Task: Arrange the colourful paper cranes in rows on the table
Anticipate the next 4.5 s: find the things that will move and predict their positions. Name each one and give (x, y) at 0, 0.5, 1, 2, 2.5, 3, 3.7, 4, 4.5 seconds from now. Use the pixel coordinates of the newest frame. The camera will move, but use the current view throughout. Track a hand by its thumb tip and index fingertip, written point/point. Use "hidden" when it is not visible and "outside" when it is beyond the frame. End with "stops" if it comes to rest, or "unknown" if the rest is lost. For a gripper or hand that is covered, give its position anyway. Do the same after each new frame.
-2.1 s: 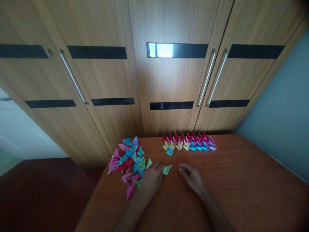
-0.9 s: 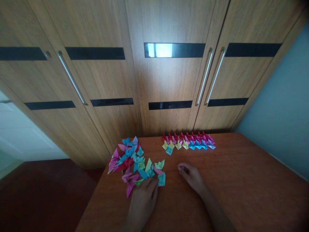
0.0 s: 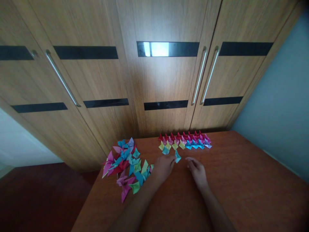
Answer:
light blue paper crane: (178, 157) (173, 150) (174, 149) (172, 151) stops
light blue paper crane: (135, 162) (135, 162) (135, 162) hidden hidden hidden (152, 164) (172, 168) (178, 169)
left hand: (174, 162)/(176, 163) (172, 155)/(174, 157) (174, 154)/(175, 155) (130, 159)/(132, 158) (131, 158)/(133, 160) (131, 162)/(134, 163) (147, 164)/(150, 164) (166, 172)/(170, 170) (173, 172)/(177, 171)
right hand: (189, 160)/(185, 160) (185, 161)/(183, 162) (185, 161)/(182, 162) (185, 163)/(182, 164) (184, 163)/(182, 163) (184, 163)/(181, 164) (181, 165)/(179, 165) (178, 168)/(175, 167) (182, 165)/(179, 166)

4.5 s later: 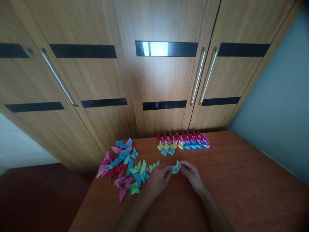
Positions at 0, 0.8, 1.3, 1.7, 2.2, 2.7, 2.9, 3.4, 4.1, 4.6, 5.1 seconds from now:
light blue paper crane: (176, 169) (182, 155) (181, 154) (180, 152) stops
light blue paper crane: (134, 154) (134, 154) (134, 154) (134, 154) (135, 153) (136, 153) (136, 153) (139, 151) (177, 169) (189, 168) (194, 174)
left hand: (171, 172)/(175, 171) (179, 160)/(181, 161) (179, 153)/(181, 154) (179, 155)/(181, 154) (139, 153)/(140, 153) (136, 155)/(135, 155) (136, 156)/(135, 156) (137, 155)/(138, 157) (170, 174)/(175, 172) (187, 163)/(190, 164) (185, 175)/(188, 170)
right hand: (180, 165)/(177, 167) (188, 160)/(186, 158) (187, 161)/(185, 158) (187, 161)/(185, 159) (187, 162)/(184, 159) (186, 162)/(184, 160) (186, 162)/(184, 161) (185, 162)/(183, 161) (181, 166)/(178, 167) (196, 158)/(192, 158) (195, 159)/(193, 158)

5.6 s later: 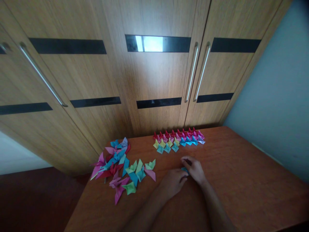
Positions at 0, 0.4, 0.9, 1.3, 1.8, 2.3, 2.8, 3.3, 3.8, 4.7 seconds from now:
light blue paper crane: (184, 169) (184, 157) (182, 145) (182, 146) stops
light blue paper crane: (141, 175) (141, 175) (141, 175) (141, 175) (141, 175) (142, 174) (150, 172) (174, 172) (191, 149) (188, 148)
left hand: (186, 179)/(189, 178) (186, 165)/(187, 166) (185, 151)/(186, 153) (184, 154)/(184, 152) (143, 172)/(144, 168) (140, 183)/(141, 183) (141, 177)/(146, 174) (154, 181)/(159, 176) (147, 193)/(154, 187) (141, 189)/(147, 184)
right hand: (183, 160)/(181, 160) (193, 154)/(191, 154) (190, 156)/(188, 155) (189, 157)/(187, 156) (173, 166)/(171, 168) (173, 166)/(172, 168) (171, 170)/(168, 167) (180, 172)/(180, 173) (193, 152)/(194, 151) (191, 154)/(193, 151)

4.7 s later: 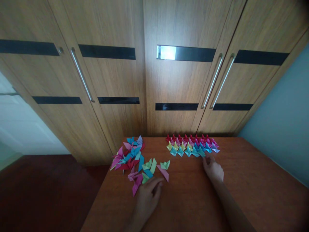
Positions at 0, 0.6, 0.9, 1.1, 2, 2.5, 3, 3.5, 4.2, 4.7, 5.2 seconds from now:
green paper crane: (145, 179) (145, 179) (154, 185) (155, 185) (155, 185) (156, 184) (159, 184) (167, 179) (176, 185) (212, 160) (210, 154)
pink paper crane: (134, 175) (134, 175) (144, 176) stops
magenta folded paper: (137, 185) (137, 185) (146, 187) (146, 187) (146, 187) (148, 184) (150, 180) (149, 182) (148, 186) stops
blue folded paper: (149, 173) (149, 173) (160, 175) (166, 174) stops
left hand: (158, 184)/(164, 181) (133, 177)/(133, 172) (143, 178)/(144, 172) (135, 173)/(136, 169) (138, 172)/(139, 167) (155, 193)/(156, 187) (150, 193)/(155, 189) (158, 185)/(163, 183) (168, 185)/(174, 184) stops
right hand: (204, 159)/(206, 157) (204, 164)/(204, 165) (204, 164)/(204, 166) (204, 164)/(203, 165) (204, 164)/(203, 165) (204, 164)/(203, 165) (204, 164)/(204, 166) (201, 165)/(200, 166) (182, 186)/(180, 187) (216, 167)/(216, 168) (213, 159)/(215, 160)

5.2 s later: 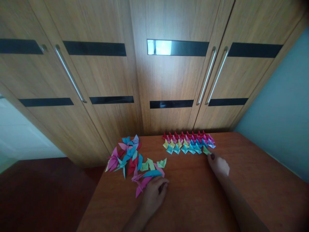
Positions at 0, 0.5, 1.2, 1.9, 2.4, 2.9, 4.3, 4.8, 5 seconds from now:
green paper crane: (162, 164) (162, 164) (162, 164) (162, 163) (170, 173) (179, 171) (211, 149) stops
pink paper crane: (137, 177) (137, 177) (137, 177) (137, 177) (137, 178) (131, 186) (129, 185) stops
left hand: (165, 185)/(170, 184) (165, 185)/(170, 185) (157, 171)/(162, 166) (157, 166)/(160, 164) (161, 175)/(166, 174) (163, 178)/(168, 177) (162, 182)/(170, 179) (145, 168)/(149, 163) (142, 169)/(144, 166)
right hand: (210, 156)/(211, 156) (206, 153)/(209, 150) (190, 165)/(190, 168) (190, 166)/(190, 170) (187, 167)/(186, 170) (187, 173)/(185, 173) (214, 155)/(216, 157) (189, 167)/(188, 170) (188, 168)/(188, 170)

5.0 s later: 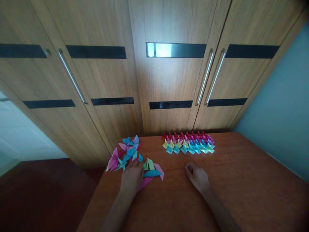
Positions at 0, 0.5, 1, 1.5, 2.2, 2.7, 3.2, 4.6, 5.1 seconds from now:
green paper crane: (146, 166) (147, 166) (171, 175) (174, 181) (201, 163) (221, 153) (219, 150) stops
left hand: (142, 169)/(144, 166) (142, 170)/(144, 169) (164, 177)/(169, 177) (167, 183)/(173, 181) (165, 183)/(171, 178) (165, 184)/(172, 181) (164, 184)/(171, 181) (162, 183)/(169, 181) (122, 193)/(123, 187)
right hand: (188, 168)/(188, 170) (188, 168)/(188, 170) (186, 170)/(185, 172) (182, 179)/(179, 180) (208, 169)/(207, 167) (223, 158)/(226, 160) (220, 154)/(223, 156) (182, 172)/(181, 174) (173, 174)/(170, 176)

